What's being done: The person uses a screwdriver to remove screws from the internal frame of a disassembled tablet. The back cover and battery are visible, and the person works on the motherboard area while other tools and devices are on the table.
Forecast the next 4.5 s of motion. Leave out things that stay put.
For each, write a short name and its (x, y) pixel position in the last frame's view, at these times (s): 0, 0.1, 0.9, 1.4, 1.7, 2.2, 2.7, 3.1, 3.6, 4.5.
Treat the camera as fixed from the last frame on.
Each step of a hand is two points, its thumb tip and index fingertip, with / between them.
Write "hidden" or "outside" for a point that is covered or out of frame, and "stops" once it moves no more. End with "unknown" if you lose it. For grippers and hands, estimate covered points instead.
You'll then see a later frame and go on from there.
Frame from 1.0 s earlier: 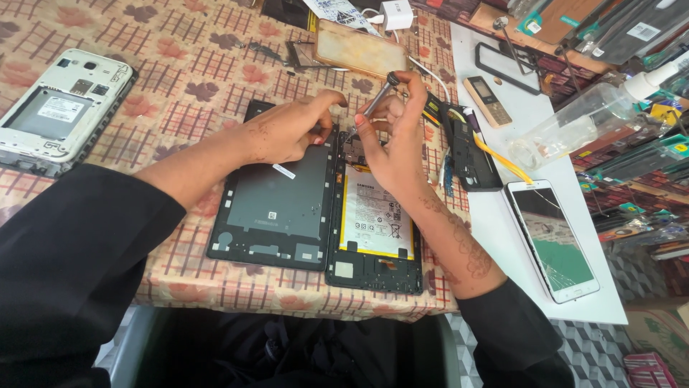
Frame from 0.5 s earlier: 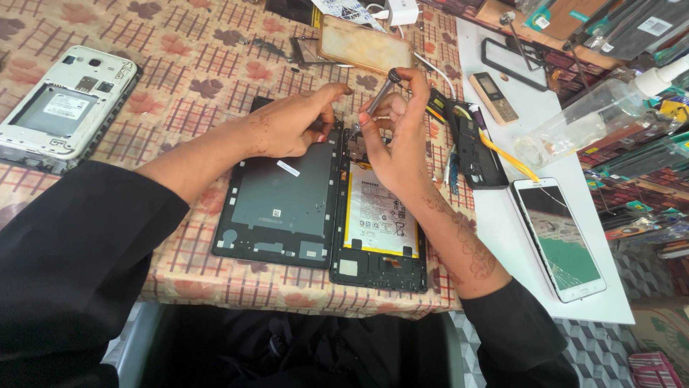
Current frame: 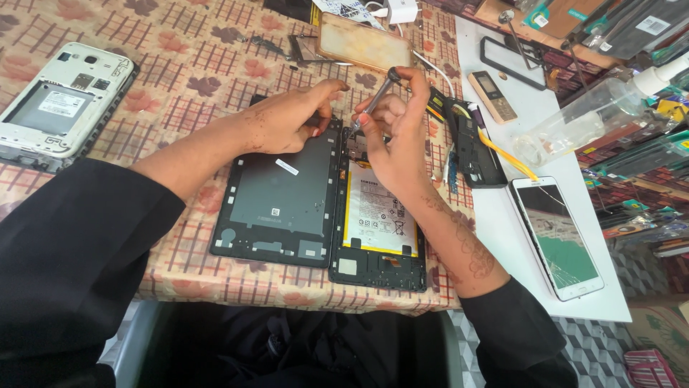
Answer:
silver precision screwdriver: (374, 102) (371, 105) (375, 98) (372, 100) (370, 103) (369, 109) (366, 109) (366, 109) (374, 106) (398, 118)
left hand: (308, 133)/(343, 84) (307, 133)/(342, 85) (317, 136)/(345, 92) (315, 130)/(343, 88) (314, 130)/(343, 91) (315, 134)/(342, 91) (315, 135)/(343, 91) (315, 135)/(343, 90) (313, 131)/(341, 93) (320, 145)/(355, 152)
right hand: (364, 118)/(399, 70) (360, 118)/(396, 70) (365, 114)/(402, 63) (361, 117)/(397, 66) (350, 120)/(397, 70) (353, 121)/(397, 91) (352, 120)/(392, 91) (352, 120)/(393, 90) (358, 115)/(402, 87) (400, 118)/(429, 77)

